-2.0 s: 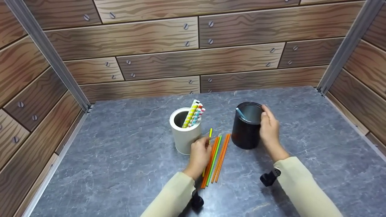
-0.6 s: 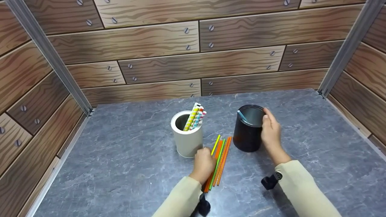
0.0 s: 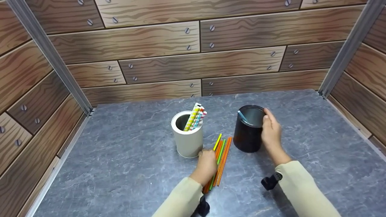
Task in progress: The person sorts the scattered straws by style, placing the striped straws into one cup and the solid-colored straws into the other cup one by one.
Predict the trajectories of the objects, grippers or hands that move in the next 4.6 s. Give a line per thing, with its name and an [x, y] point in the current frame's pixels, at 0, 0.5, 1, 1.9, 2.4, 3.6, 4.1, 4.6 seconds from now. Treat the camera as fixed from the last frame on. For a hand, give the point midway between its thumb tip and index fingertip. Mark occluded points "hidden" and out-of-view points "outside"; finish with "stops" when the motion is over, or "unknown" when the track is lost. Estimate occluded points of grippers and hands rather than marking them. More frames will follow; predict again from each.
solid yellow straw: [212, 157] [215, 151] [221, 144] [228, 116] [229, 106] [242, 117] [247, 121] [254, 123]
left hand: [218, 161] [220, 155] [226, 147] [233, 120] [236, 112] [246, 118] [248, 122] [242, 126]

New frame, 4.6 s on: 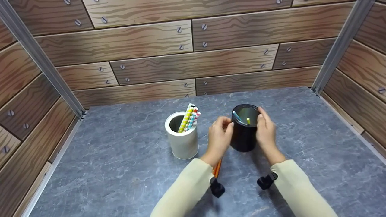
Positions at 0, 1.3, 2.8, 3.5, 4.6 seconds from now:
solid orange straw: hidden [208, 167] [211, 162] [214, 138] [213, 116]
left hand: [236, 125] [213, 159] [216, 152] [215, 132] [213, 117]

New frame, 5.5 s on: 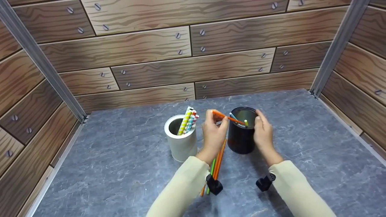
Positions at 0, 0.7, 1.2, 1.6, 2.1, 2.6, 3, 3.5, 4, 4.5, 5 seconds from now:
solid orange straw: [231, 119] [252, 124] stops
solid orange straw: [203, 190] [203, 190] [203, 190] [203, 190] [203, 190] [209, 170] [208, 170] [206, 170] [209, 170] [211, 168] [215, 157]
left hand: [229, 119] [226, 127] [222, 144] [217, 152] [216, 158] [217, 159] [215, 161] [217, 160] [215, 158] [215, 159] [218, 147]

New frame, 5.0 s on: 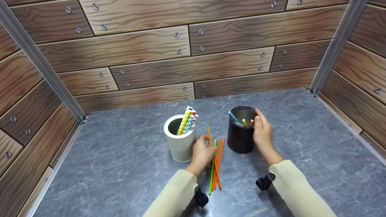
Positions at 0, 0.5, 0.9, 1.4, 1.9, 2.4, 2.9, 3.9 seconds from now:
solid orange straw: [214, 157] [217, 142] [214, 126] [211, 116] [215, 112] [222, 115] [234, 120] [248, 123]
left hand: [218, 147] [218, 134] [213, 122] [210, 114] [215, 112] [222, 115] [224, 117] [220, 137]

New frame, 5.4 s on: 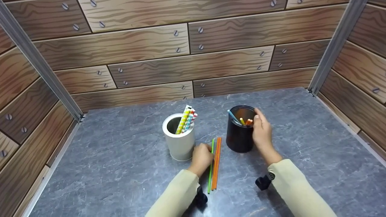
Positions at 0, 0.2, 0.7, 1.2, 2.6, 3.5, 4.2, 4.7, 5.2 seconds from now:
solid green straw: [211, 166] [211, 165] [212, 167] [212, 168] [216, 143] [215, 116] [219, 110] [229, 117] [241, 116]
left hand: [217, 157] [216, 157] [220, 158] [218, 157] [220, 130] [214, 113] [217, 109] [226, 116] [231, 122]

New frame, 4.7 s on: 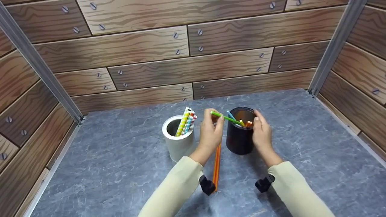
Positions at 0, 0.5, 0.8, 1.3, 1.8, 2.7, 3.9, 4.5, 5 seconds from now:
solid green straw: [229, 119] [241, 118] stops
solid orange straw: [215, 166] [215, 166] [215, 166] [215, 166] [215, 166] [215, 166] [216, 165] [215, 157] [217, 141]
left hand: [226, 118] [231, 124] [228, 128] [222, 144] [222, 157] [222, 161] [223, 158] [220, 146] [221, 134]

